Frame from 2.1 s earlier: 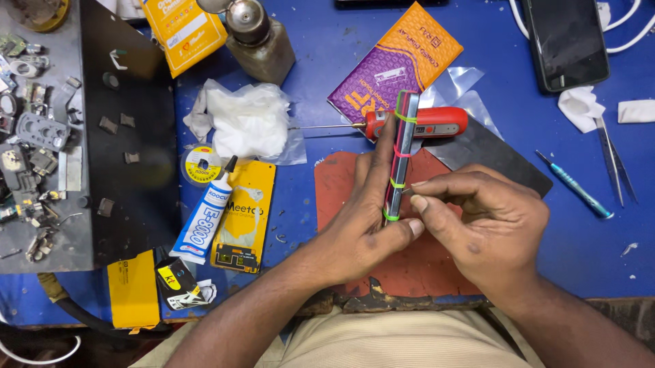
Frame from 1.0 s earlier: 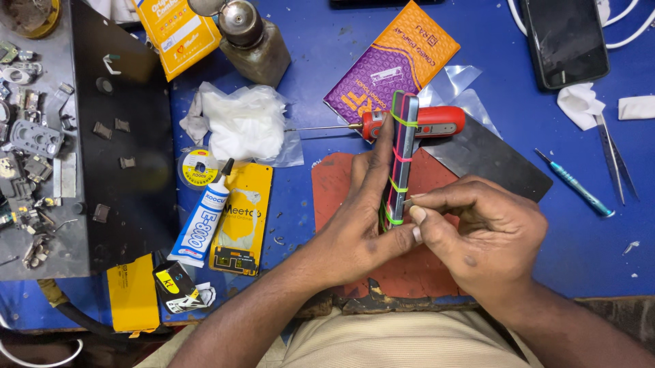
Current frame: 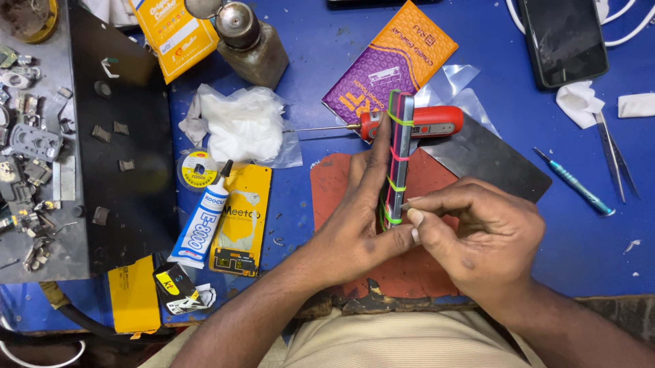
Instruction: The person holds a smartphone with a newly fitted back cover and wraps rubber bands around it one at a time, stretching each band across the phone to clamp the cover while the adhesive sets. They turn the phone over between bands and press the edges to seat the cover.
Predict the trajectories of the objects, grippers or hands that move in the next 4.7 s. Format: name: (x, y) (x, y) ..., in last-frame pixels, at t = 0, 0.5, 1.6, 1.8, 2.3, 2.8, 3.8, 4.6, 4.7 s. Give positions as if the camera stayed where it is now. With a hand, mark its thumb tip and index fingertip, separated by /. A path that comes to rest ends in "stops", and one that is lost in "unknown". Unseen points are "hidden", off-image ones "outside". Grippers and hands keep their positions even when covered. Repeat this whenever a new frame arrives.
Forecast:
smartphone wrapped in rubber bands: (397, 159) (400, 159) (431, 185) (430, 184) (425, 163) (408, 197) (368, 164) (357, 175) (360, 173)
left hand: (427, 235)/(376, 123) (428, 237)/(381, 119) (399, 236)/(430, 170) (400, 236)/(428, 171) (399, 212)/(425, 159) (373, 180)/(431, 178) (257, 127)/(339, 96) (237, 141)/(337, 119) (240, 133)/(338, 110)
right hand: (420, 211)/(422, 200) (422, 212)/(423, 201) (450, 216)/(438, 195) (446, 212)/(435, 196) (502, 185)/(500, 174) (444, 200)/(410, 160) (376, 205)/(404, 124) (368, 198)/(392, 136) (370, 199)/(399, 132)

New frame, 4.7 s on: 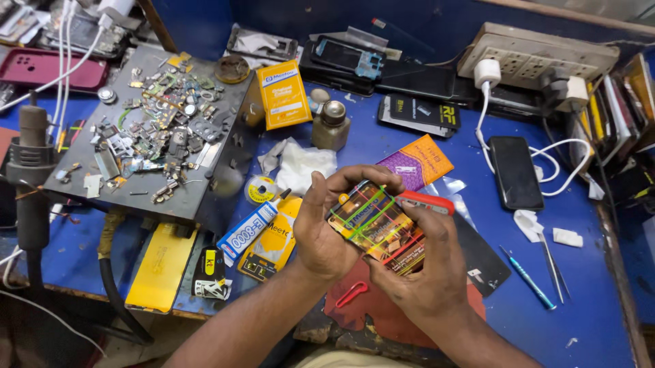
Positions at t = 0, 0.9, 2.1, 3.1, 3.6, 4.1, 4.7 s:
smartphone wrapped in rubber bands: (378, 227) (419, 226) (415, 212) (419, 202) (417, 203) stops
left hand: (307, 172)/(376, 178) (419, 106)/(475, 155) (393, 199)/(413, 190) (393, 246)/(410, 181) (394, 248)/(408, 178) (403, 241)/(407, 179) (396, 243)/(406, 180)
right hand: (373, 259)/(411, 206) (474, 213)/(388, 199) (438, 218)/(408, 211) (417, 251)/(417, 198) (428, 240)/(417, 199) (425, 254)/(417, 198) (427, 249)/(415, 200)

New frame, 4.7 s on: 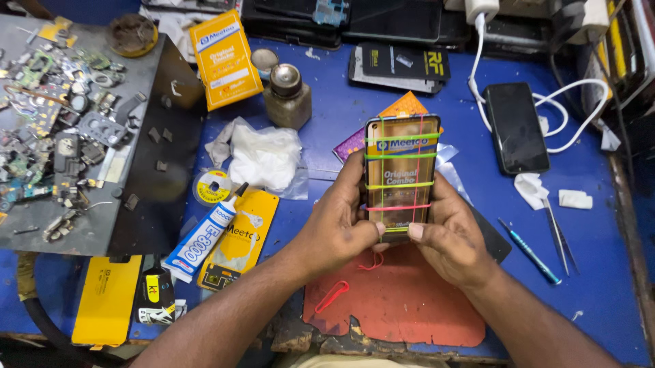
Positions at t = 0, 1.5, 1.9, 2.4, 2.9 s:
left hand: (382, 225)/(388, 150) (369, 208)/(385, 147) (371, 196)/(387, 149) (369, 201)/(386, 150) (366, 205)/(384, 155)
right hand: (417, 228)/(401, 170) (402, 242)/(401, 160) (413, 239)/(403, 162) (417, 246)/(406, 162) (412, 242)/(408, 163)

